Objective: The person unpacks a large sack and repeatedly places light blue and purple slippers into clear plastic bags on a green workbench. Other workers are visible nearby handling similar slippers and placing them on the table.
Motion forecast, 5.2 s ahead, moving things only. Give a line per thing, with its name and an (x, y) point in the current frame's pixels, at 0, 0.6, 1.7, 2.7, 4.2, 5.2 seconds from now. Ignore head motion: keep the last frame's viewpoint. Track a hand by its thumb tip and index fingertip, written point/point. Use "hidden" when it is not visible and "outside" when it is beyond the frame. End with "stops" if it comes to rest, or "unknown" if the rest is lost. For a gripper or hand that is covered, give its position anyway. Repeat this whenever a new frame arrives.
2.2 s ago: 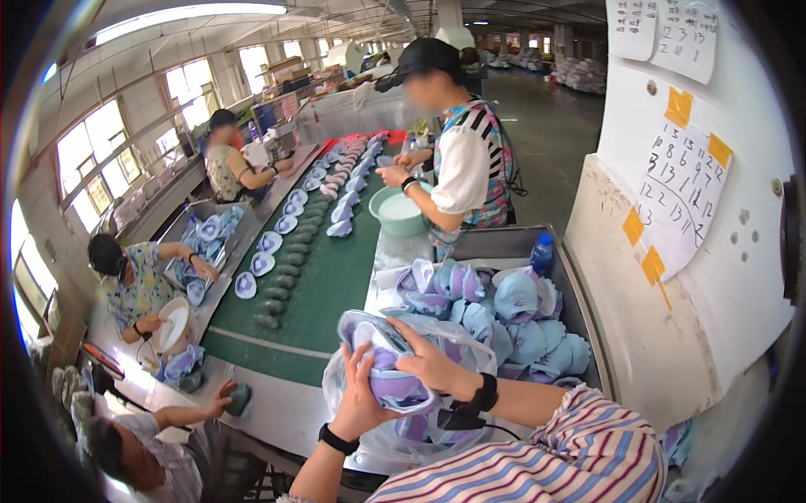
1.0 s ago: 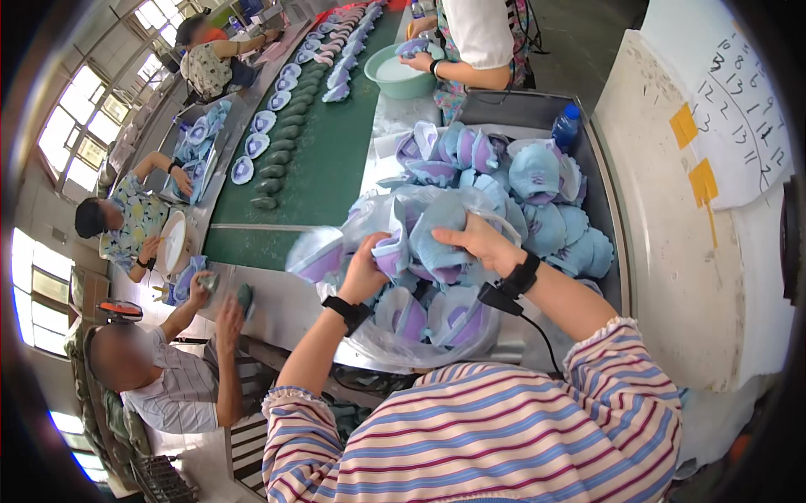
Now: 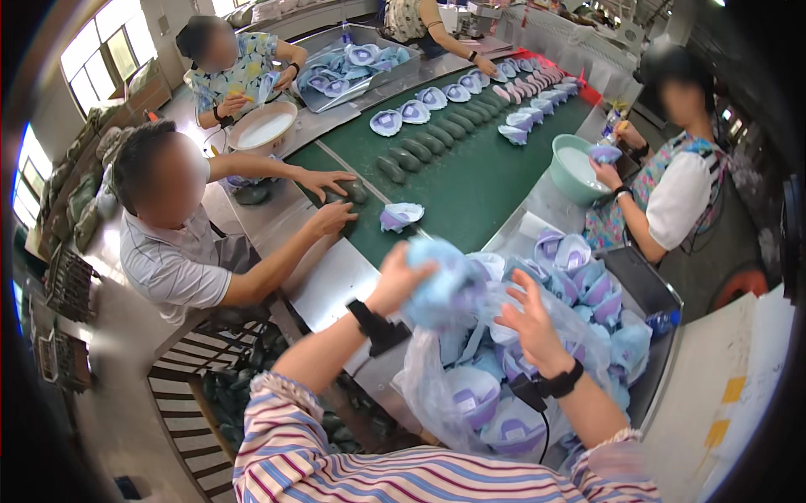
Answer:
blue and purple shoe upper: (401, 216) (391, 212) (361, 148) hidden hidden hidden
small bunch of blue shoe uppers: (443, 284) (322, 125) hidden hidden hidden hidden
large stack of blue shoe uppers: hidden hidden hidden hidden (501, 347) (485, 315)
left hand: (432, 268)/(429, 251) (397, 231)/(395, 217) (419, 351)/(427, 313) (392, 343)/(401, 332) (445, 322)/(450, 293) (461, 348)/(441, 300)
right hand: (501, 313)/(509, 280) (496, 388)/(490, 371) (475, 332)/(460, 315) (472, 347)/(461, 345) (542, 348)/(528, 314) (531, 321)/(517, 283)

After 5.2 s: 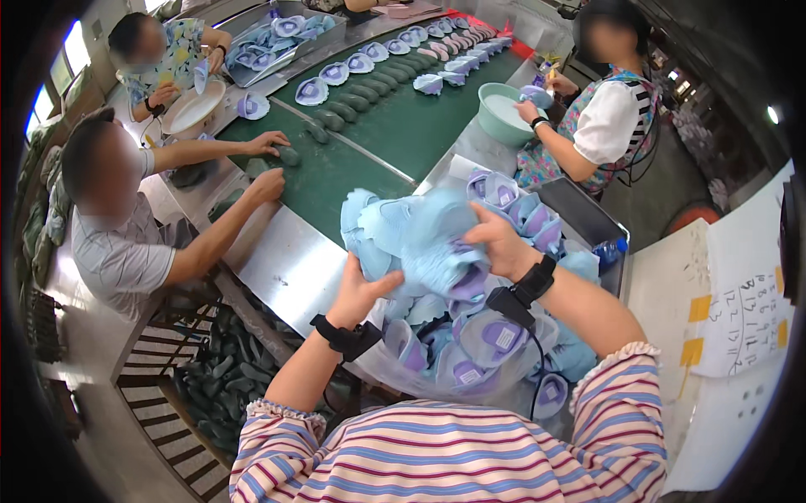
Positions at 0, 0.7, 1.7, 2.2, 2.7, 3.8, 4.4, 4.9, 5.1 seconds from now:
clear plastic bag of shoe uppers: (460, 327) (460, 327) (460, 327) (460, 327) (460, 327) (460, 327) (446, 313) (446, 307) (458, 318)
large stack of blue shoe uppers: (418, 241) (404, 224) (360, 188) (372, 191) (384, 187) hidden hidden hidden hidden
light blue shoe upper: hidden hidden hidden hidden hidden (268, 110) (287, 118) stops
purple-lined shoe upper with white label: hidden hidden hidden hidden hidden (493, 331) (495, 309) (486, 312) (486, 328)
left hand: (399, 276)/(374, 234) (383, 231)/(368, 206) (326, 183)/(344, 172) (345, 187)/(357, 172) (414, 204)/(411, 179) (295, 95)/(273, 107) (432, 313)/(439, 280) (438, 280)/(460, 283) (448, 301)/(477, 301)
right hand: (465, 240)/(448, 209) (465, 248)/(455, 219) (461, 283)/(459, 280) (441, 228)/(436, 209) (435, 211)/(426, 198) (548, 274)/(548, 257) (520, 314)/(517, 288) (478, 345)/(479, 323) (504, 275)/(504, 255)

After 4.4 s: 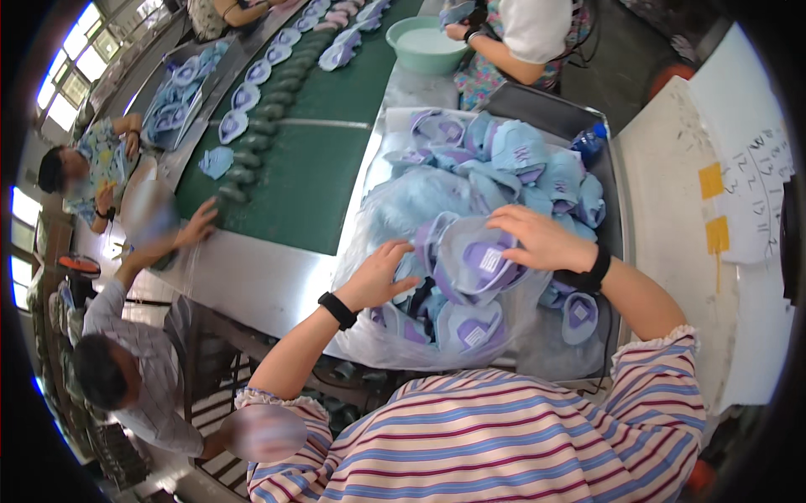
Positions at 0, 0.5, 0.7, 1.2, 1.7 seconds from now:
clear plastic bag of shoe uppers: (435, 277) (438, 268) (452, 277) (446, 273) (456, 250)
purple-lined shoe upper with white label: (479, 258) (471, 263) (477, 280) stops
left hand: (416, 285)/(411, 248) (414, 246)/(437, 239) (432, 263)/(462, 251) (421, 232)/(440, 215) (409, 214)/(417, 186)
right hand: (507, 254)/(493, 228) (472, 304)/(465, 280) (472, 219)/(465, 197) (509, 146)/(504, 144) (520, 179)/(504, 168)

